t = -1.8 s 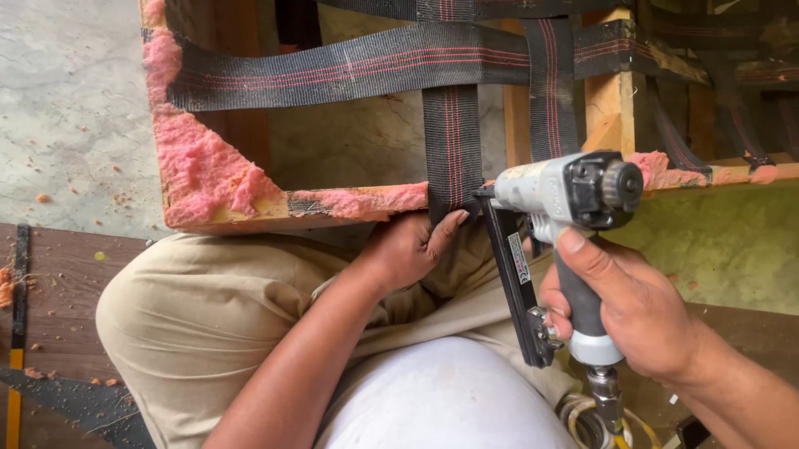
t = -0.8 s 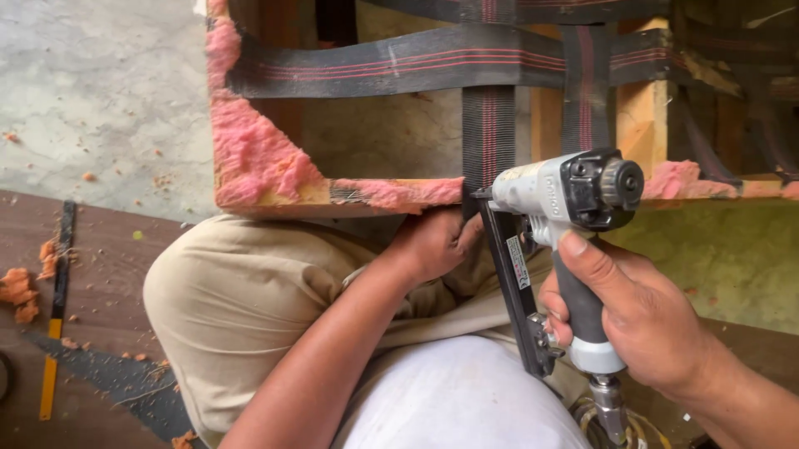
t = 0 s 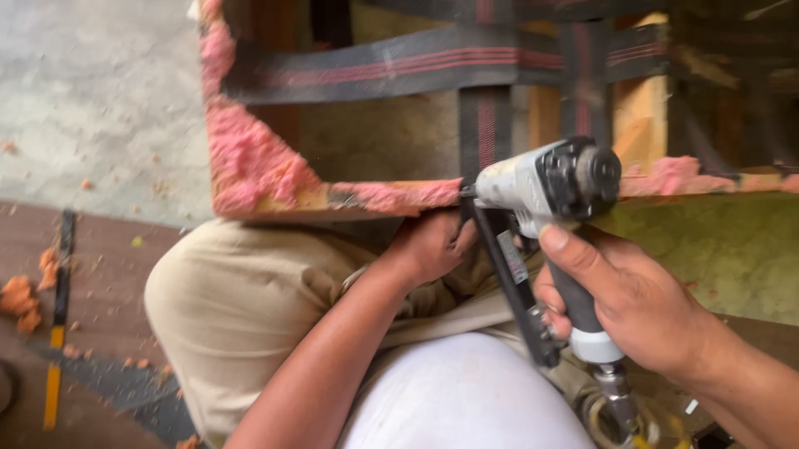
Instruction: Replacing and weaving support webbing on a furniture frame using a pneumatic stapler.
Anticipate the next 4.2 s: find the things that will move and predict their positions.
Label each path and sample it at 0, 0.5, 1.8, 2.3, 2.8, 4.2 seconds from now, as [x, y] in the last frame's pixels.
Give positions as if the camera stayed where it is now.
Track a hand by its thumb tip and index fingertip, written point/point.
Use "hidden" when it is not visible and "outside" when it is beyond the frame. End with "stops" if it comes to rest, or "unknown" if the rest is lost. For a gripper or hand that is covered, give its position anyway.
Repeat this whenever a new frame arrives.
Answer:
grey pneumatic stapler: [553, 233] [590, 236] [704, 333] [633, 299] [591, 252] [560, 239]
black red-striped webbing strap: [484, 112] [480, 109] [478, 118] [474, 106] stops
left hand: [479, 226]/[482, 221] [484, 217]/[479, 219] [463, 263]/[440, 238] [457, 214]/[466, 193] [469, 186]/[454, 175] [449, 170]/[430, 150]
right hand: [553, 229]/[551, 289] [608, 232]/[583, 294] [732, 343]/[668, 357] [654, 309]/[608, 342] [615, 258]/[581, 315] [572, 231]/[550, 276]

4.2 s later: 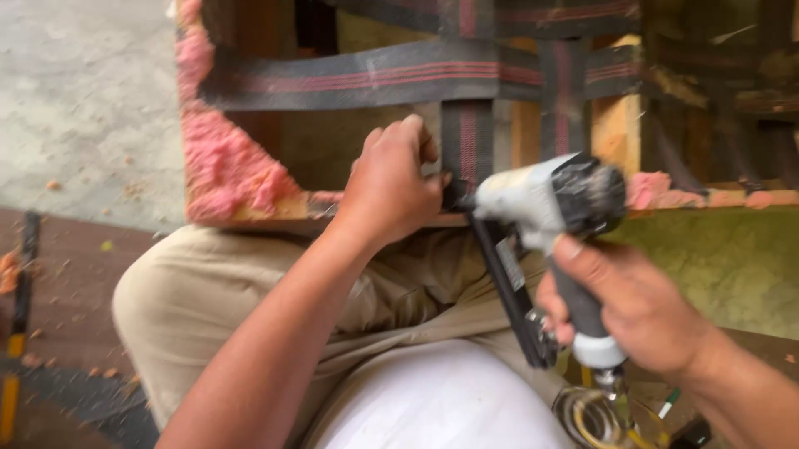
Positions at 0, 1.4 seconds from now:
grey pneumatic stapler: [553, 246] [581, 237]
left hand: [444, 174]/[426, 154] [440, 144]/[412, 142]
right hand: [565, 238]/[543, 282] [603, 234]/[588, 288]

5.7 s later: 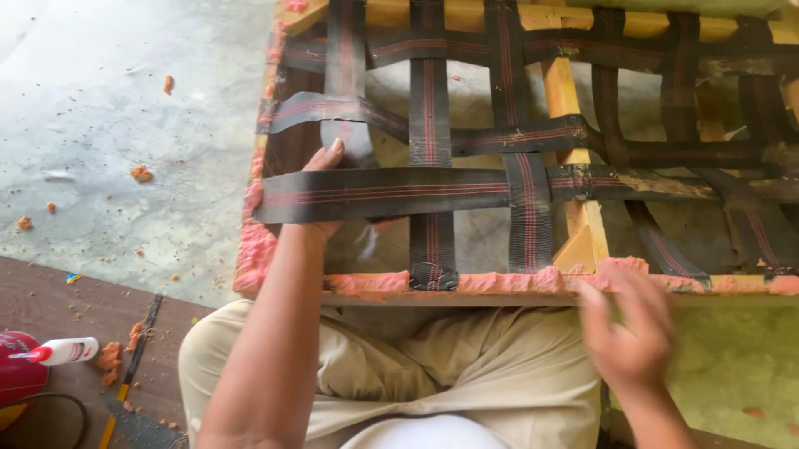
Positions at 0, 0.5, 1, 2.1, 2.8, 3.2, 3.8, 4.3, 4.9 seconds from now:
black red-striped webbing strap: [345, 100] [339, 90] [361, 164] [362, 157] [360, 169] [357, 185] [357, 183] [358, 182] [365, 177]
left hand: [333, 144]/[344, 150] [296, 134]/[342, 135] [338, 265]/[339, 259] [372, 265]/[383, 283] [366, 278]/[374, 284] [360, 280]/[381, 294] [349, 279]/[370, 296] [355, 284]/[368, 303] [361, 290]/[362, 314]
right hand: [589, 293]/[606, 272] [352, 117]/[363, 138] [374, 222]/[369, 241] [391, 269]/[378, 285] [385, 282]/[384, 294] [376, 285]/[369, 296] [366, 282]/[360, 296] [367, 285]/[365, 300] [371, 294]/[368, 307]

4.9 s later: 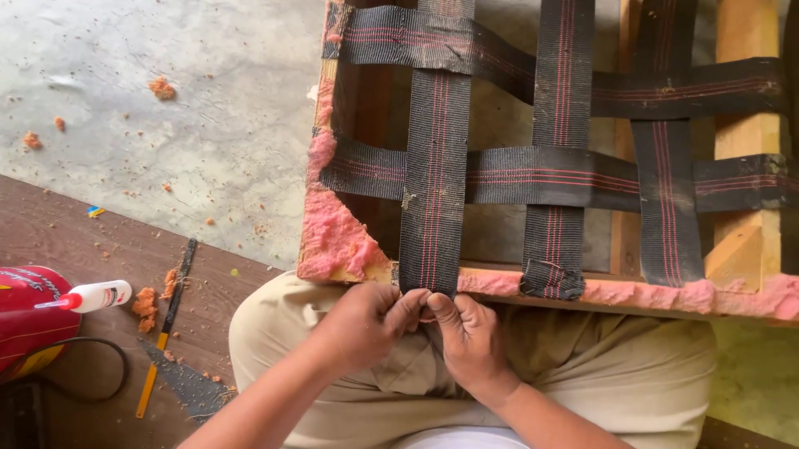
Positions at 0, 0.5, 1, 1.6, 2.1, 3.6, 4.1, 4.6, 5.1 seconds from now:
grey pneumatic stapler: hidden hidden hidden hidden hidden [534, 334] [559, 336] [566, 340] [552, 333]
black red-striped webbing strap: [438, 143] [436, 140] [436, 135] [438, 138] [428, 147] [415, 143] stops
left hand: [424, 297]/[419, 323] [421, 297]/[410, 322] [422, 293]/[409, 316] [429, 288]/[401, 320] [427, 287]/[401, 312] [427, 283]/[415, 303] stops
right hand: [434, 301]/[423, 311] [429, 302]/[429, 313] [431, 296]/[432, 310] [792, 433]/[791, 441] unknown

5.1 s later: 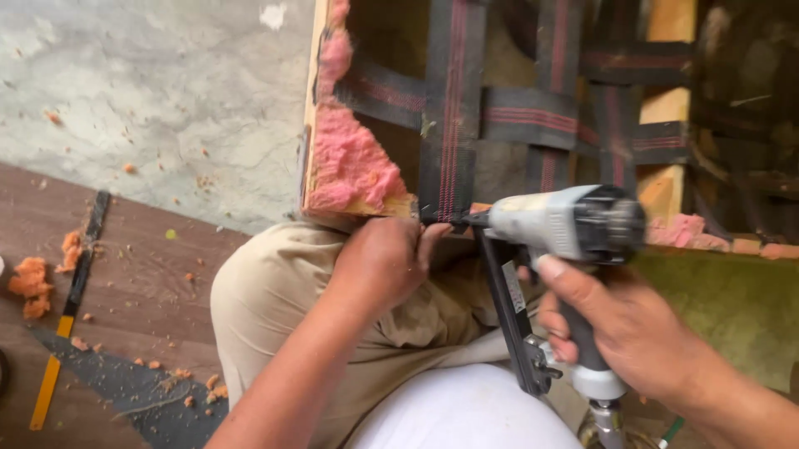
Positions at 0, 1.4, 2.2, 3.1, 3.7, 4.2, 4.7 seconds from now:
grey pneumatic stapler: [564, 272] [536, 264] [585, 322] [521, 254] [521, 239] [513, 238] [546, 295]
black red-striped webbing strap: [453, 90] [460, 88] [432, 89] [431, 92] [440, 79] [446, 87] [453, 97]
left hand: [447, 230]/[416, 255] [445, 230]/[418, 249] [422, 200]/[400, 203] [410, 190]/[399, 178] [399, 184]/[399, 178] [396, 178]/[402, 165] [408, 181]/[414, 168]
right hand: [558, 268]/[544, 301] [546, 266]/[548, 315] [592, 334]/[578, 347] [514, 248]/[516, 270] [503, 245]/[505, 266] [495, 243]/[503, 283] [558, 305]/[553, 323]

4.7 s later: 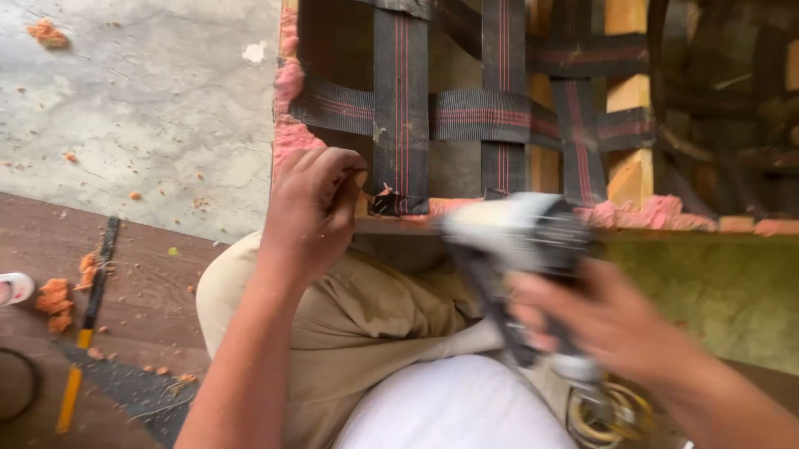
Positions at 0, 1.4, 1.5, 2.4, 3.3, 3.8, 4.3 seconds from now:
grey pneumatic stapler: [524, 274] [708, 417] stops
black scissors: hidden [577, 350] [610, 355] [687, 226] [666, 313] [621, 355] outside
black red-striped webbing strap: [573, 97] [587, 130] [588, 129] [582, 129] [585, 114] [571, 115] [567, 108]
left hand: [355, 179]/[357, 166] [613, 204]/[605, 199] [611, 202]/[602, 200] [616, 187]/[595, 194] [611, 176]/[607, 192] [582, 186]/[577, 213] [571, 193]/[561, 217]
right hand: [525, 282]/[528, 301] [563, 386]/[569, 377] [591, 386]/[582, 376] [663, 267]/[669, 232] [621, 337]/[632, 348] [593, 336]/[588, 342] [598, 194]/[569, 210]

